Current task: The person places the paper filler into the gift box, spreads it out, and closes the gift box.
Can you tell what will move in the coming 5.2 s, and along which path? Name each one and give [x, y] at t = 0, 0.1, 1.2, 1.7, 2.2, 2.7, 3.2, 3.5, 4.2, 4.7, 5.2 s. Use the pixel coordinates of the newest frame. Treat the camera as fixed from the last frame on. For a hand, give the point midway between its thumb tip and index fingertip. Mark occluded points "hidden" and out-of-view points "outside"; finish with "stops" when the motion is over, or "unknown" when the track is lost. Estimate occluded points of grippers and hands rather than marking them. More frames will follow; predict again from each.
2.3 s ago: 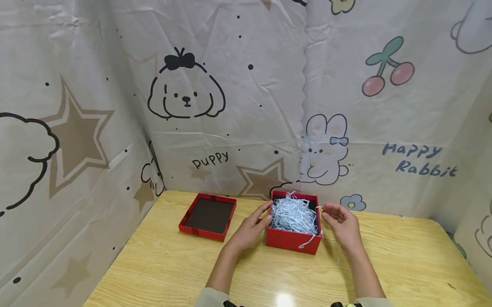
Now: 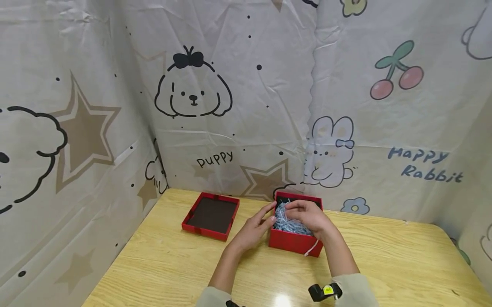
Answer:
right hand: [283, 209] [287, 207] [329, 223] [323, 230] [318, 219] [297, 212] [287, 209] [285, 212] [308, 213] [312, 229] [311, 228]

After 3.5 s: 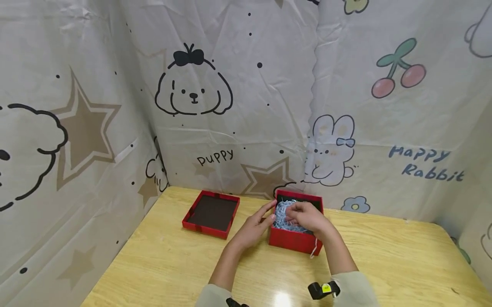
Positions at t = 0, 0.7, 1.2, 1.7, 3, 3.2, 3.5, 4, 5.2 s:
light blue shredded paper filler: [289, 218] [295, 216] [297, 215] [297, 216] [290, 218] [286, 220] [285, 221] [310, 222] [310, 222]
left hand: [275, 206] [274, 207] [275, 207] [275, 207] [275, 206] [274, 206] [273, 207] [203, 191] [191, 212]
right hand: [285, 211] [309, 211] [312, 228] [311, 226] [287, 208] [281, 216] [282, 213] [278, 198] [233, 225]

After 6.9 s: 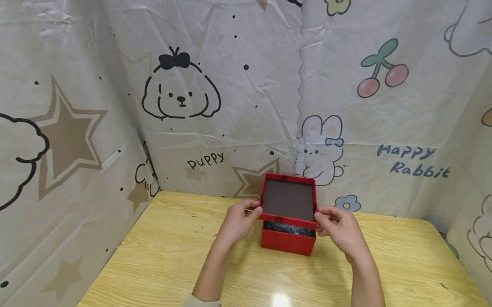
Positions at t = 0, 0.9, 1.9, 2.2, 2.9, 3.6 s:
red gift box lid with ribbon bow: [288, 200] [291, 197] [288, 194] [293, 194] [292, 210] [289, 214]
left hand: [261, 205] [261, 200] [263, 195] [266, 197] [273, 212] [271, 215]
right hand: [313, 211] [314, 204] [313, 199] [318, 203] [308, 220] [304, 224]

